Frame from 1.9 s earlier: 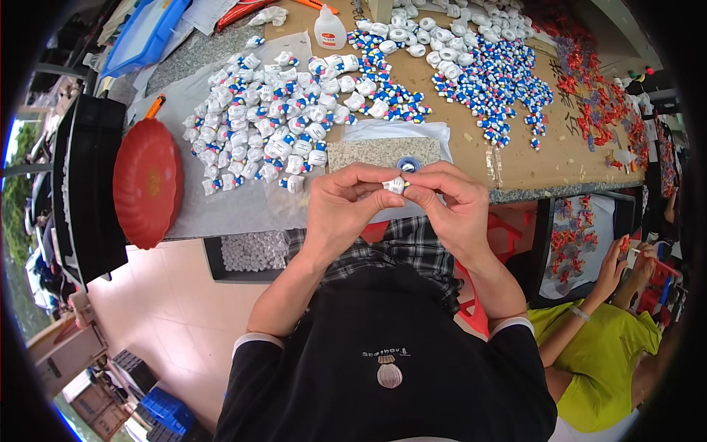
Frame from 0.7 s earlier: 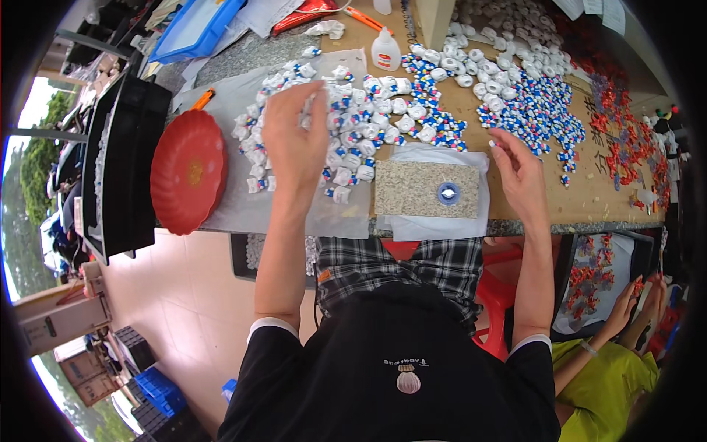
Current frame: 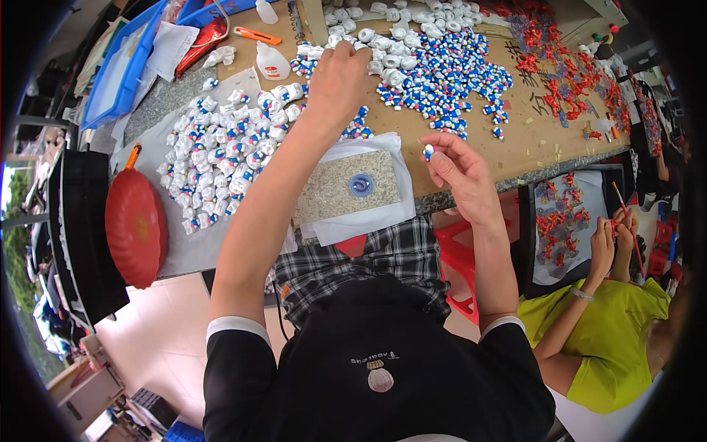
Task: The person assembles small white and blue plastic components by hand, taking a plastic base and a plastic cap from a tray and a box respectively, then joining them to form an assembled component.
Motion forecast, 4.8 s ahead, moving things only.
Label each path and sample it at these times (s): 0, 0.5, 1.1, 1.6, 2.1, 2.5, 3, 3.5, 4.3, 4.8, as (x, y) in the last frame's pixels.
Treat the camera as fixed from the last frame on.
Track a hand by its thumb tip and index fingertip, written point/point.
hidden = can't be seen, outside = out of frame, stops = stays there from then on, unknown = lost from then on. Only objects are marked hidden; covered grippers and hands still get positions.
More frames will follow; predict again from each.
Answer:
blue plastic cap: (428, 152) (378, 199) (358, 186) (358, 190) (358, 198) (357, 195) (358, 201) (320, 178) hidden hidden
white plastic base: hidden (369, 215) (334, 195) (342, 194) (351, 198) (354, 193) (354, 198) (310, 175) hidden hidden
blue plastic cap: hidden hidden hidden hidden hidden hidden hidden hidden (389, 116) (409, 138)
left hand: (361, 71)/(368, 55) (366, 200)/(376, 195) (332, 204)/(334, 177) (345, 204)/(341, 183) (353, 211)/(349, 187) (347, 208)/(341, 185) (354, 210)/(351, 187) (310, 184)/(301, 162) (320, 83)/(314, 76) (333, 73)/(322, 58)
right hand: (435, 154)/(423, 144) (384, 203)/(379, 187) (373, 188)/(369, 179) (373, 191)/(364, 178) (373, 199)/(364, 186) (373, 197)/(365, 183) (371, 201)/(364, 186) (350, 183)/(343, 166) (391, 123)/(389, 113) (413, 144)/(409, 132)

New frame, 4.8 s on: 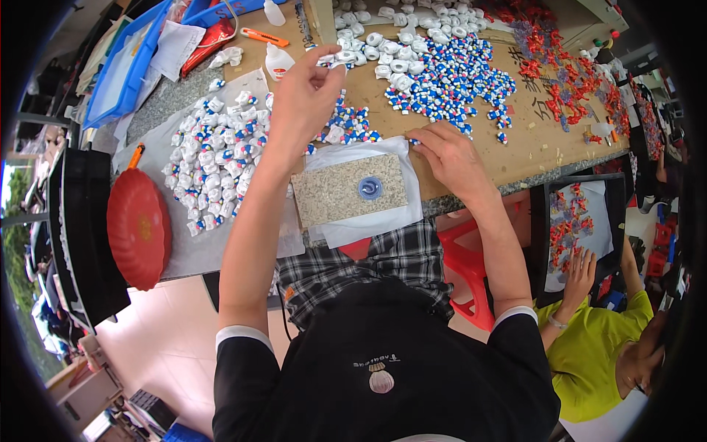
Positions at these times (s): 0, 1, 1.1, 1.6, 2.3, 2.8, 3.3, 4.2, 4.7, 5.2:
blue plastic cap: (415, 143) (374, 183) (373, 186) (339, 175) hidden hidden hidden hidden hidden hidden
white plastic base: (335, 60) (359, 185) (361, 187) (323, 175) hidden hidden hidden hidden hidden hidden
blue plastic cap: hidden hidden hidden hidden (396, 121) (408, 136) (419, 152) (384, 174) (373, 184) (354, 201)
white plastic base: hidden hidden hidden hidden hidden (347, 78) (315, 181) (343, 189) (356, 186) (340, 195)
left hand: (342, 76)/(330, 61) (357, 197)/(356, 171) (364, 200)/(360, 174) (322, 183)/(316, 164) (343, 75)/(340, 60) (343, 85)/(341, 73) (303, 182)/(308, 156) (339, 197)/(336, 172) (356, 198)/(353, 170) (345, 204)/(342, 179)
right hand: (419, 148)/(416, 136) (384, 184)/(374, 171) (377, 190)/(370, 177) (353, 176)/(347, 164) (397, 127)/(391, 110) (407, 166)/(404, 150) (422, 160)/(418, 150) (393, 182)/(385, 168) (378, 190)/(368, 174) (360, 203)/(356, 192)

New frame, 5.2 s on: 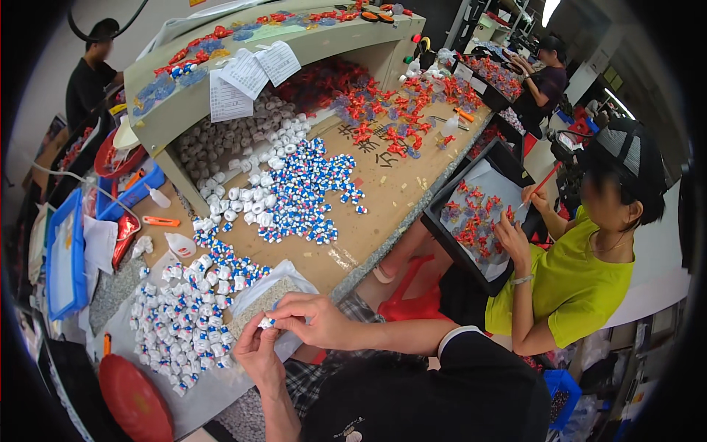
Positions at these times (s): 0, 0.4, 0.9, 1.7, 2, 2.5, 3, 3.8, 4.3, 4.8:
blue plastic cap: (273, 323) (229, 337) (186, 350) hidden hidden hidden hidden hidden hidden hidden
white plastic base: (265, 323) (253, 323) (177, 351) hidden hidden hidden hidden hidden hidden hidden
blue plastic cap: hidden hidden hidden hidden hidden hidden hidden (298, 287) (296, 306) (280, 308)
white plastic base: hidden hidden hidden hidden hidden (221, 232) (240, 312) (280, 314) (281, 319) (253, 331)
left hand: (272, 327)/(260, 311) (261, 324)/(249, 305) (187, 350)/(173, 337) (151, 332)/(139, 324) (209, 234)/(204, 228) (223, 236)/(216, 232) (232, 317)/(229, 299) (282, 314)/(281, 303) (289, 314)/(288, 303) (255, 336)/(243, 317)
right hand: (278, 322)/(271, 315) (275, 327)/(256, 316) (305, 263)/(299, 257) (311, 263)/(305, 258) (311, 262)/(304, 257) (291, 235)/(290, 230) (276, 247)/(279, 242) (303, 287)/(293, 282) (299, 308)/(285, 300) (288, 304)/(280, 299)

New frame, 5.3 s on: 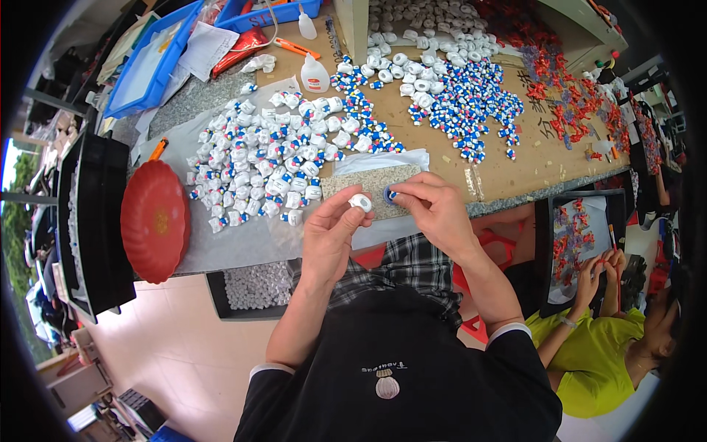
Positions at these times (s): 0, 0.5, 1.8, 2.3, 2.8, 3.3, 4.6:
white plastic base: (360, 203) (374, 205) hidden hidden hidden hidden hidden
blue plastic cap: hidden hidden (419, 132) (449, 162) (432, 171) (412, 181) (389, 211)
white plastic base: hidden hidden hidden (422, 91) (336, 183) (345, 216) (376, 213)
left hand: (357, 209)/(358, 186) (380, 215)/(375, 194) (354, 127)/(353, 116) (425, 102)/(415, 88) (333, 191)/(336, 167) (343, 221)/(345, 200) (382, 221)/(374, 199)
right hand: (403, 201)/(396, 188) (392, 210)/(384, 196) (420, 136)/(424, 124) (447, 165)/(451, 154) (595, 100)/(597, 96) (425, 182)/(416, 170) (392, 216)/(383, 196)

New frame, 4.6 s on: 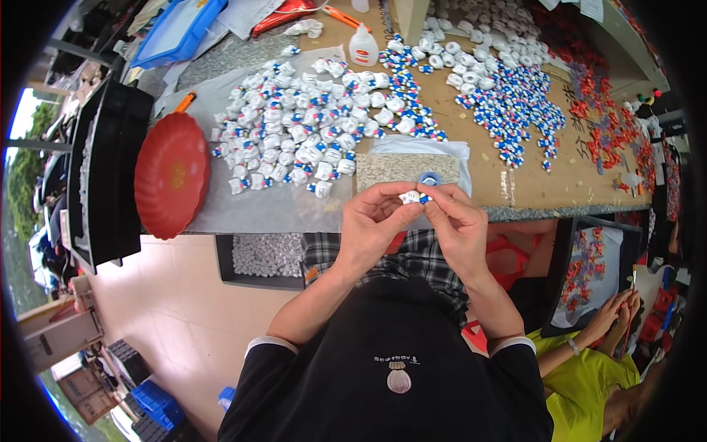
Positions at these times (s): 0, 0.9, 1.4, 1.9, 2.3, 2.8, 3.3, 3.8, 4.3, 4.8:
blue plastic cap: hidden (470, 108) (485, 158) (429, 180) (445, 181) (429, 195) (412, 179) hidden hidden hidden
white plastic base: hidden (460, 81) (454, 78) (382, 178) (410, 189) (417, 194) (397, 173) hidden hidden hidden
blue plastic cap: hidden hidden hidden hidden hidden hidden hidden (467, 109) (494, 146) (425, 181)
white plastic base: hidden hidden hidden hidden hidden hidden hidden hidden (470, 85) (402, 124)
left hand: (415, 208)/(410, 183) (357, 93)/(355, 79) (458, 88)/(445, 74) (378, 184)/(384, 157) (408, 197)/(408, 173) (421, 205)/(419, 183) (392, 181)/(389, 158) (257, 92)/(244, 83) (474, 88)/(466, 80) (411, 126)/(409, 109)
right hand: (426, 205)/(421, 182) (469, 115)/(468, 100) (483, 164)/(486, 153) (439, 188)/(439, 177) (449, 183)/(444, 172) (433, 199)/(431, 187) (432, 184)/(429, 167) (476, 111)/(471, 102) (492, 152)/(494, 139) (436, 183)/(433, 171)

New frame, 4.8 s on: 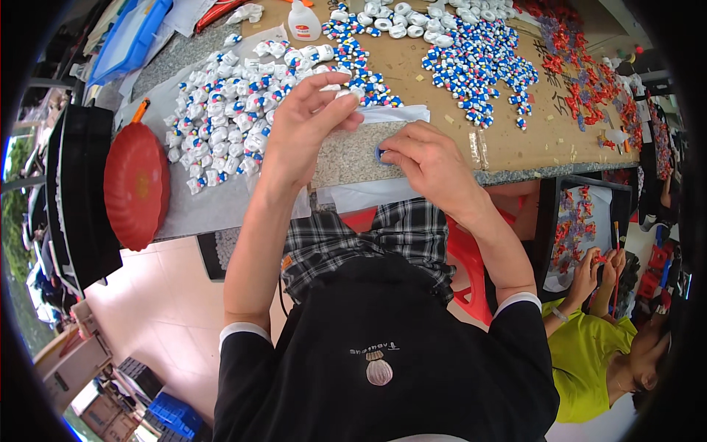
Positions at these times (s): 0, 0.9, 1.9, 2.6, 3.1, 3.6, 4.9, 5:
white plastic base: (346, 97) (377, 160) hidden hidden hidden hidden hidden hidden
blue plastic cap: hidden hidden (425, 64) (429, 120) (395, 162) (383, 157) hidden hidden
white plastic base: hidden hidden hidden (373, 52) (372, 168) (350, 161) (183, 132) hidden
left hand: (354, 98)/(353, 80) (382, 170)/(376, 149) (246, 66)/(238, 57) (386, 63)/(380, 50) (383, 174)/(385, 155) (348, 169)/(349, 144) (192, 129)/(178, 120) (196, 116)/(183, 106)
right hand: (393, 155)/(388, 143) (392, 164)/(389, 157) (425, 72)/(428, 59) (434, 126)/(430, 110) (401, 166)/(397, 160) (393, 159)/(386, 152) (416, 72)/(416, 59) (419, 63)/(418, 51)

